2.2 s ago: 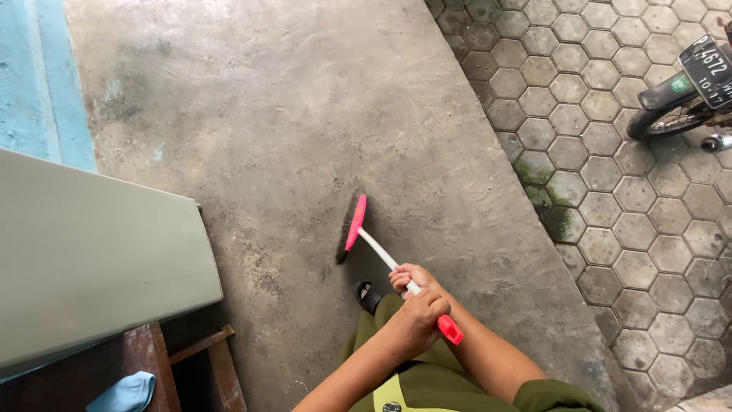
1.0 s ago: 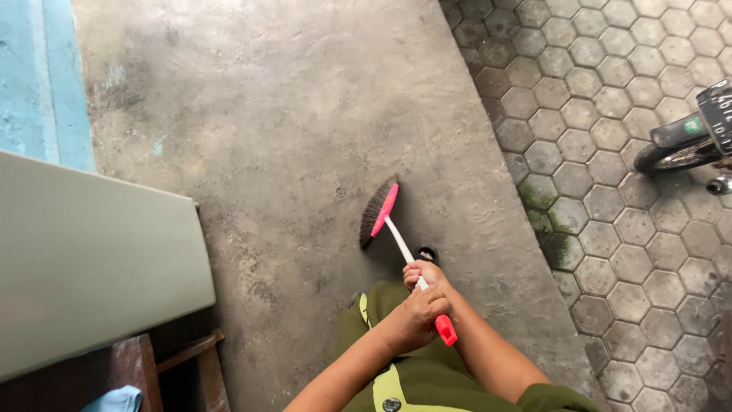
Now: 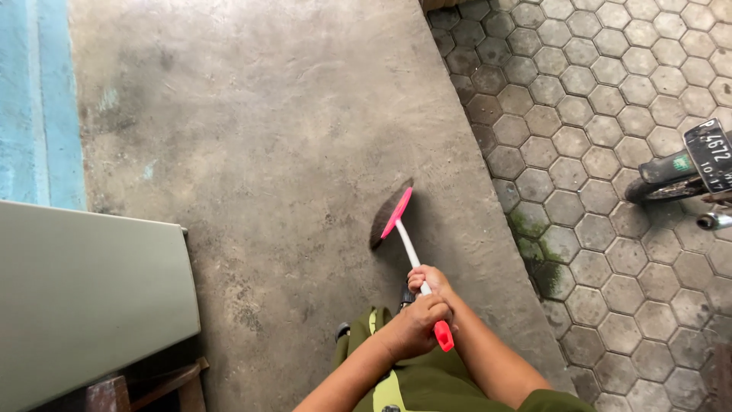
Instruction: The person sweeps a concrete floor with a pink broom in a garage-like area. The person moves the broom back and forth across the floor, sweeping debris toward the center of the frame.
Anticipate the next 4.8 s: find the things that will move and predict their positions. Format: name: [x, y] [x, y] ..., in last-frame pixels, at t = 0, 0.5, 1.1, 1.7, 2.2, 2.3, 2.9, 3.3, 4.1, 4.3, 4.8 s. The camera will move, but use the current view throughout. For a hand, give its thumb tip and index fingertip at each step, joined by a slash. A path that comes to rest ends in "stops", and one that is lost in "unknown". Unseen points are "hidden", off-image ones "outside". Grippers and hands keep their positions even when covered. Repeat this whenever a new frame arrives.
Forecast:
pink broom with white handle: [407, 243] [410, 220] [450, 221] [396, 245] [387, 243] [361, 258] [334, 291] [295, 301] [278, 304] [255, 326] [272, 299]
left hand: [458, 327]/[447, 325] [473, 312]/[453, 306] [490, 296]/[475, 290] [485, 306]/[463, 309] [456, 318]/[433, 319] [446, 323]/[423, 326] [404, 337]/[391, 334] [371, 346]/[352, 352] [364, 360]/[352, 359] [349, 362]/[341, 359] [323, 360]/[322, 358]
right hand: [411, 271]/[415, 272] [413, 253]/[419, 257] [441, 251]/[447, 253] [410, 267]/[414, 269] [399, 269]/[404, 271] [382, 278]/[384, 280] [359, 297]/[363, 294] [328, 299]/[334, 307] [320, 306]/[323, 306] [302, 321]/[306, 322] [310, 301]/[314, 300]

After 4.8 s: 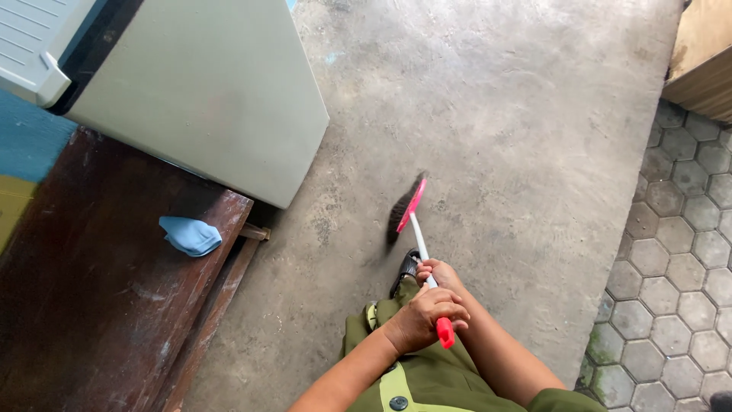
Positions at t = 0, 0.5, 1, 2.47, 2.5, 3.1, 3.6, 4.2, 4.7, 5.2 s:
pink broom with white handle: [419, 237] [370, 216] [419, 216] [398, 265] [402, 265] [420, 269] [464, 301] [472, 337] [477, 344] [470, 362]
left hand: [467, 324]/[464, 320] [448, 298]/[447, 290] [458, 295]/[458, 289] [471, 347]/[472, 340] [472, 348]/[473, 342] [499, 383]/[496, 370] outside/[525, 410] outside outside outside
right hand: [420, 261]/[425, 264] [387, 245]/[389, 245] [421, 246]/[424, 247] [412, 282]/[418, 286] [415, 283]/[421, 286] [434, 291]/[435, 296] [461, 317]/[467, 321] [467, 347]/[473, 353] [470, 359]/[475, 367] [459, 364]/[464, 369]

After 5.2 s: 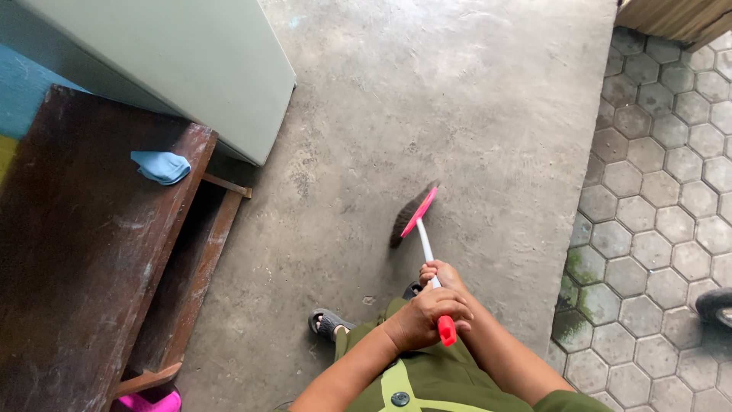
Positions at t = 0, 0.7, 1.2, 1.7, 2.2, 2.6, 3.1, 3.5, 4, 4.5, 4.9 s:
pink broom with white handle: [424, 240] [316, 266] [317, 250] [280, 272] [293, 255] [242, 273] [290, 233] [275, 212] [318, 193] [295, 180] [343, 183]
left hand: [471, 326]/[469, 319] [373, 337]/[378, 327] [355, 344]/[353, 338] [331, 335]/[338, 323] [317, 357]/[317, 350] [298, 341]/[298, 334] [306, 315]/[305, 309] [317, 290]/[325, 281] [314, 254]/[317, 253] [320, 247]/[332, 239] [326, 240]/[330, 240]
right hand: [425, 263]/[430, 265] [341, 277]/[340, 281] [343, 271]/[343, 273] [312, 281]/[313, 285] [324, 276]/[325, 276] [283, 285]/[285, 287] [321, 257]/[318, 258] [306, 239]/[307, 240] [336, 226]/[339, 225] [321, 214]/[322, 214] [351, 219]/[353, 219]

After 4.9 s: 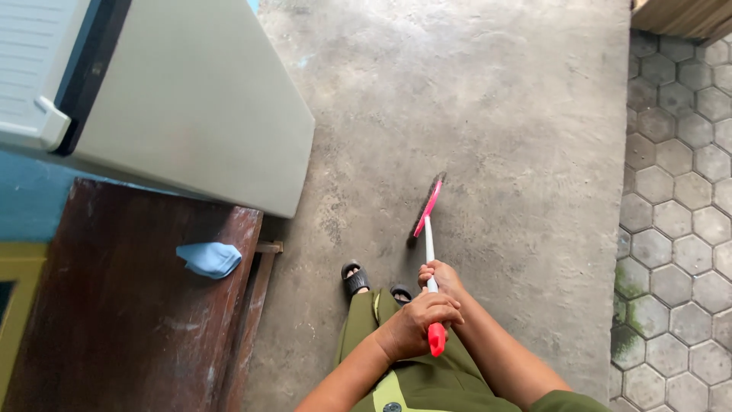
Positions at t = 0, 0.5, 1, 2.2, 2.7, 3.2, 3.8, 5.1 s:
pink broom with white handle: [429, 239] [378, 231] [449, 244] [461, 269] [447, 304] [459, 364] [462, 401] outside
left hand: [450, 320]/[459, 324] [419, 322]/[431, 316] [438, 329]/[448, 330] [475, 369]/[485, 373] outside outside outside outside
right hand: [426, 266]/[428, 265] [388, 258]/[391, 260] [439, 272]/[440, 273] [451, 291]/[454, 295] [447, 325]/[449, 327] [449, 372]/[454, 377] [454, 402]/[460, 408] outside

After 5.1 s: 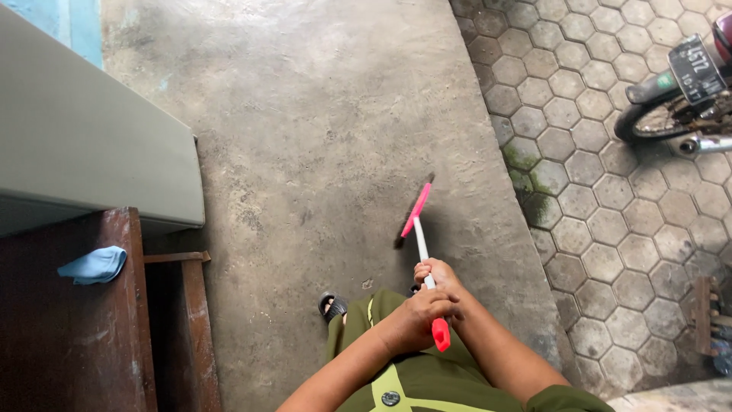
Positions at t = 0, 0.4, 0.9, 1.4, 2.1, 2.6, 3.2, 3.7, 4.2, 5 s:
pink broom with white handle: [421, 239] [386, 246] [388, 232] [320, 233] [284, 208] [295, 177] [260, 156] [293, 134] [219, 144] [244, 111]
left hand: [450, 320]/[461, 317] [448, 310]/[461, 305] [425, 300]/[437, 298] [370, 287]/[377, 282] [324, 264]/[335, 259] [314, 214]/[324, 203] [306, 188]/[312, 173] [287, 166]/[294, 157] [253, 172]/[258, 159] [249, 148]/[255, 140]
right hand: [420, 263]/[424, 265] [399, 262]/[404, 265] [397, 255]/[402, 255] [343, 249]/[348, 250] [318, 232]/[321, 230] [326, 205]/[330, 204] [296, 185]/[296, 184] [320, 171]/[320, 170] [257, 174]/[261, 173] [278, 150]/[281, 148]

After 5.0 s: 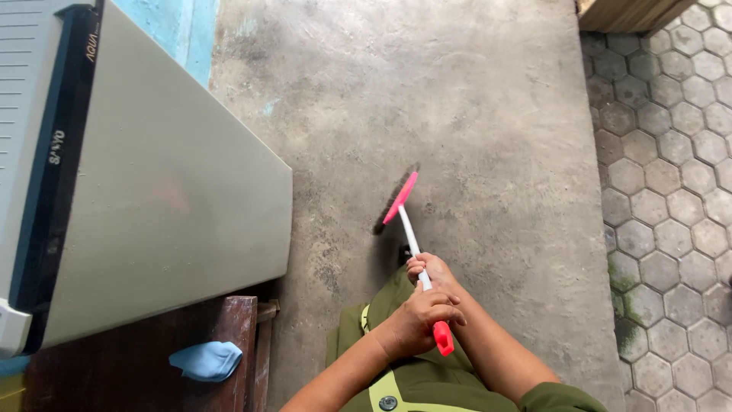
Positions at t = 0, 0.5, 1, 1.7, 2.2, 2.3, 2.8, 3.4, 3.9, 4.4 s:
pink broom with white handle: [409, 231] [417, 224] [437, 204] [483, 215] [437, 216] [438, 220] [472, 242] [456, 281] [495, 291] [511, 301]
left hand: [443, 322]/[461, 325] [457, 304]/[479, 302] [471, 298]/[488, 300] [495, 294]/[512, 295] [495, 313]/[508, 305] [490, 309]/[506, 306] [498, 331]/[511, 335] [511, 370]/[528, 374] [567, 403]/[588, 404] [570, 393]/[591, 394]
right hand: [414, 257]/[419, 258] [423, 249]/[425, 250] [435, 236]/[437, 236] [466, 244]/[471, 245] [440, 244]/[443, 247] [440, 248]/[443, 249] [461, 266]/[472, 268] [458, 297]/[466, 300] [494, 310]/[502, 314] [501, 311]/[511, 311]

